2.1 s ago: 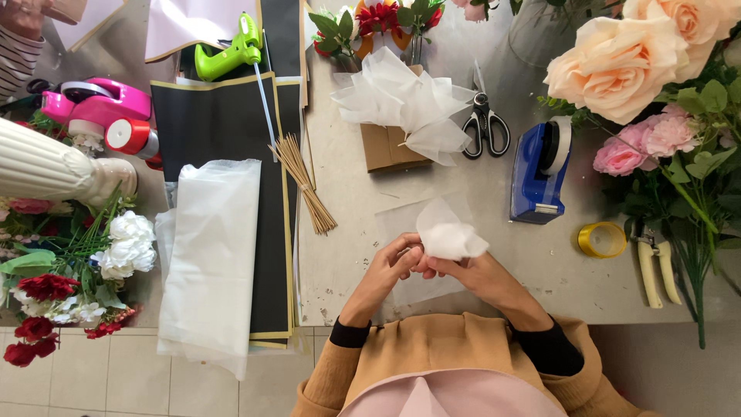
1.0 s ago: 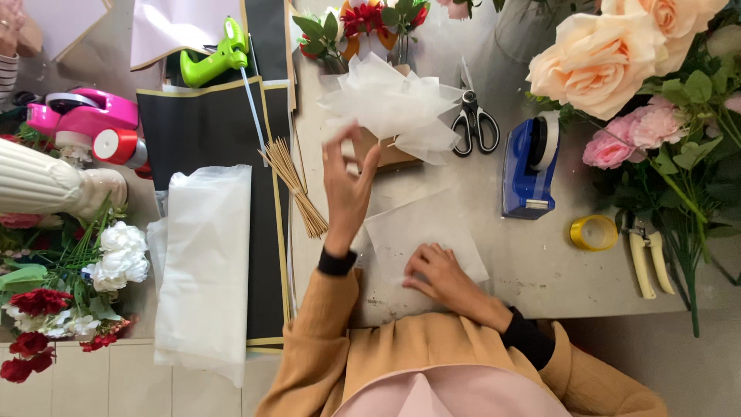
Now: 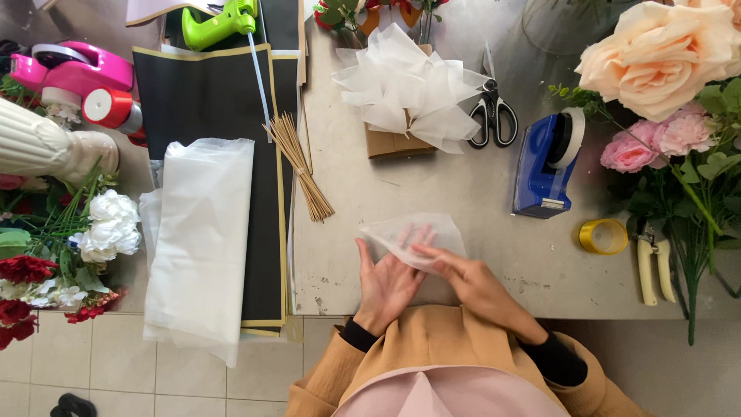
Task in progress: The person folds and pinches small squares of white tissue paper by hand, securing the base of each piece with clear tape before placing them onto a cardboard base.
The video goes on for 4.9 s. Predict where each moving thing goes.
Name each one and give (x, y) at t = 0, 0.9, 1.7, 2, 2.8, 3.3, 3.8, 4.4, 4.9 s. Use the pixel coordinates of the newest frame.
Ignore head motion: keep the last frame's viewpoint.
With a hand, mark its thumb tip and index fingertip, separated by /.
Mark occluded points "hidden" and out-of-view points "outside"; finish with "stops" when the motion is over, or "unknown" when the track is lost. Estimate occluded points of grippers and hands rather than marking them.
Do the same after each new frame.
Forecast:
white tissue paper piece: (417, 237) (426, 216) (431, 212) (445, 222) (445, 252) (441, 261) (450, 257) (448, 249) (438, 247)
left hand: (351, 238)/(415, 225) (391, 219)/(424, 207) (369, 223)/(368, 205) (443, 253)/(424, 205) (462, 257)/(454, 245) (435, 287)/(437, 219) (476, 259)/(473, 259) (444, 245)/(450, 270) (443, 239)/(439, 237)
right hand: (435, 264)/(412, 244) (436, 246)/(431, 227) (441, 222)/(468, 206) (456, 238)/(471, 224) (465, 259)/(456, 258) (482, 244)/(476, 249) (477, 245)/(471, 245) (459, 253)/(455, 244) (450, 237)/(444, 244)

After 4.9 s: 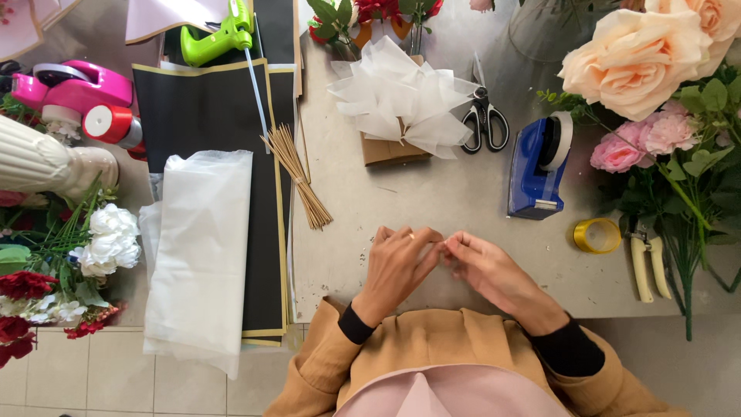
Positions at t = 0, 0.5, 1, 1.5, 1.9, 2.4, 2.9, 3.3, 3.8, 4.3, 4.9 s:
white tissue paper piece: (437, 251) (427, 250) (412, 250) (394, 243) (407, 250) (421, 248) (430, 249) (434, 255) (432, 257) (432, 255) (434, 274)
left hand: (441, 243)/(438, 242) (438, 251)/(441, 243) (432, 247)/(430, 246) (436, 258)/(435, 258) (410, 231)/(413, 231) (421, 224)/(423, 226) (427, 219)/(430, 222) (435, 226)/(439, 228) (439, 232)/(440, 232) (438, 236)/(439, 233) (442, 253)/(444, 251)
right hand: (448, 241)/(442, 249) (447, 245)/(450, 244) (441, 253)/(437, 241) (448, 256)/(448, 267) (560, 199)/(580, 193) (556, 196)/(552, 207) (539, 219)/(550, 224) (471, 252)/(466, 249) (447, 234)/(447, 238) (447, 234)/(450, 236) (452, 251)/(451, 246)

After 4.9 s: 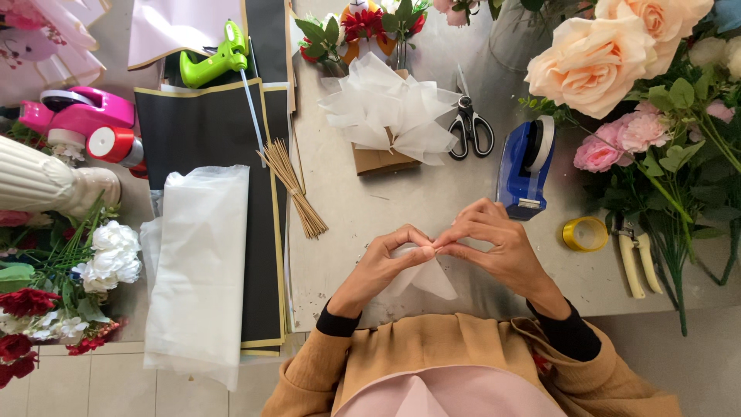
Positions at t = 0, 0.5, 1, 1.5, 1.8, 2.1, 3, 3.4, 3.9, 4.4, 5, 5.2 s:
white tissue paper piece: (424, 272) (415, 269) (393, 298) (409, 266) (396, 290) (397, 303) (412, 287) (419, 266) (379, 290) (400, 243) (394, 213) (404, 203)
left hand: (431, 252)/(433, 251) (433, 243)/(426, 244) (438, 283)/(433, 289) (428, 257)/(425, 257) (432, 266)/(434, 267) (430, 279)/(433, 282) (432, 257)/(434, 254) (437, 255)/(431, 250) (427, 270)/(421, 274) (430, 259)/(422, 215) (428, 229)/(396, 201) (423, 242)/(394, 210)
right hand: (439, 250)/(438, 245) (440, 241)/(438, 239) (433, 273)/(438, 269) (437, 254)/(436, 250) (443, 261)/(436, 261) (435, 275)/(440, 274) (446, 253)/(439, 252) (443, 246)/(445, 244) (438, 263)/(431, 268) (439, 230)/(439, 231) (434, 222)/(429, 225) (438, 216)/(430, 224)

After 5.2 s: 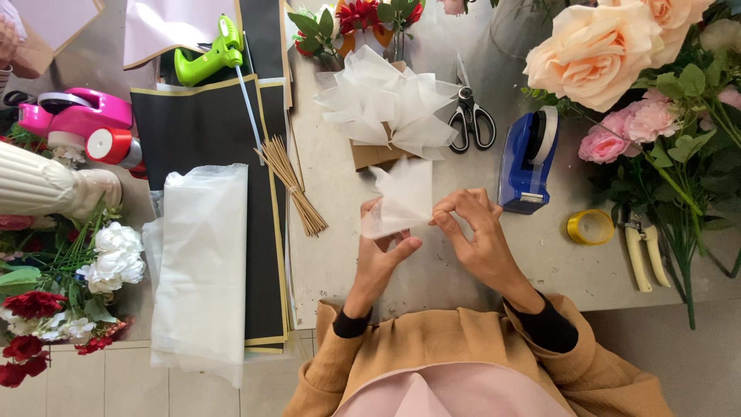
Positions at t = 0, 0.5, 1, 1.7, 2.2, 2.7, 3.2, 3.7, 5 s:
white tissue paper piece: (402, 199) (394, 212) (382, 229) (359, 253) (292, 293) (246, 300) (284, 222) (315, 176) (333, 165)
bunch of folded white tissue pieces: (388, 103) (388, 103) (388, 103) (388, 103) (388, 103) (388, 103) (388, 103) (446, 63) (464, 96)
left hand: (422, 239)/(393, 207) (415, 223)/(402, 217) (320, 203)/(323, 194) (384, 265)/(392, 269) (320, 287)/(311, 279) (268, 305)/(271, 303) (320, 218)/(324, 216) (334, 187)/(329, 191) (333, 177)/(319, 162)
right hand: (437, 212)/(428, 221) (429, 220)/(424, 244) (422, 233)/(421, 254) (389, 262)/(390, 287) (375, 241)/(374, 239) (355, 283)/(351, 237) (374, 156)/(402, 62) (444, 99)/(469, 61) (365, 208)/(381, 172)

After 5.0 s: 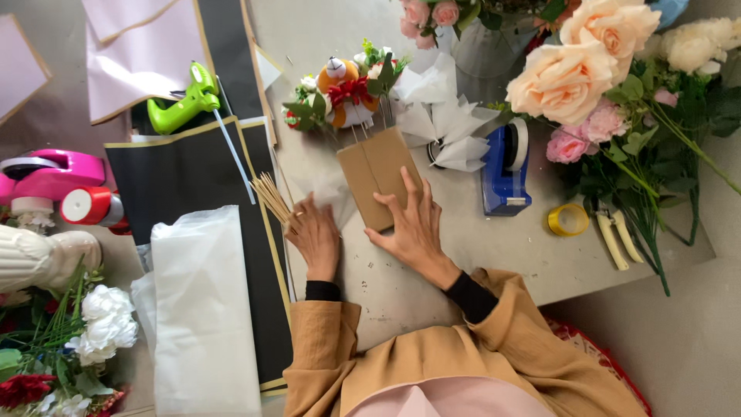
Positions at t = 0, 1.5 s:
white tissue paper piece: (328, 197) (304, 215)
cardboard base with teddy bear and flowers: (381, 177) (410, 258)
folded white tissue piece: (426, 83) (403, 206)
left hand: (327, 208)/(312, 195) (402, 264)/(396, 248)
right hand: (367, 235)/(377, 198) (412, 219)/(422, 202)

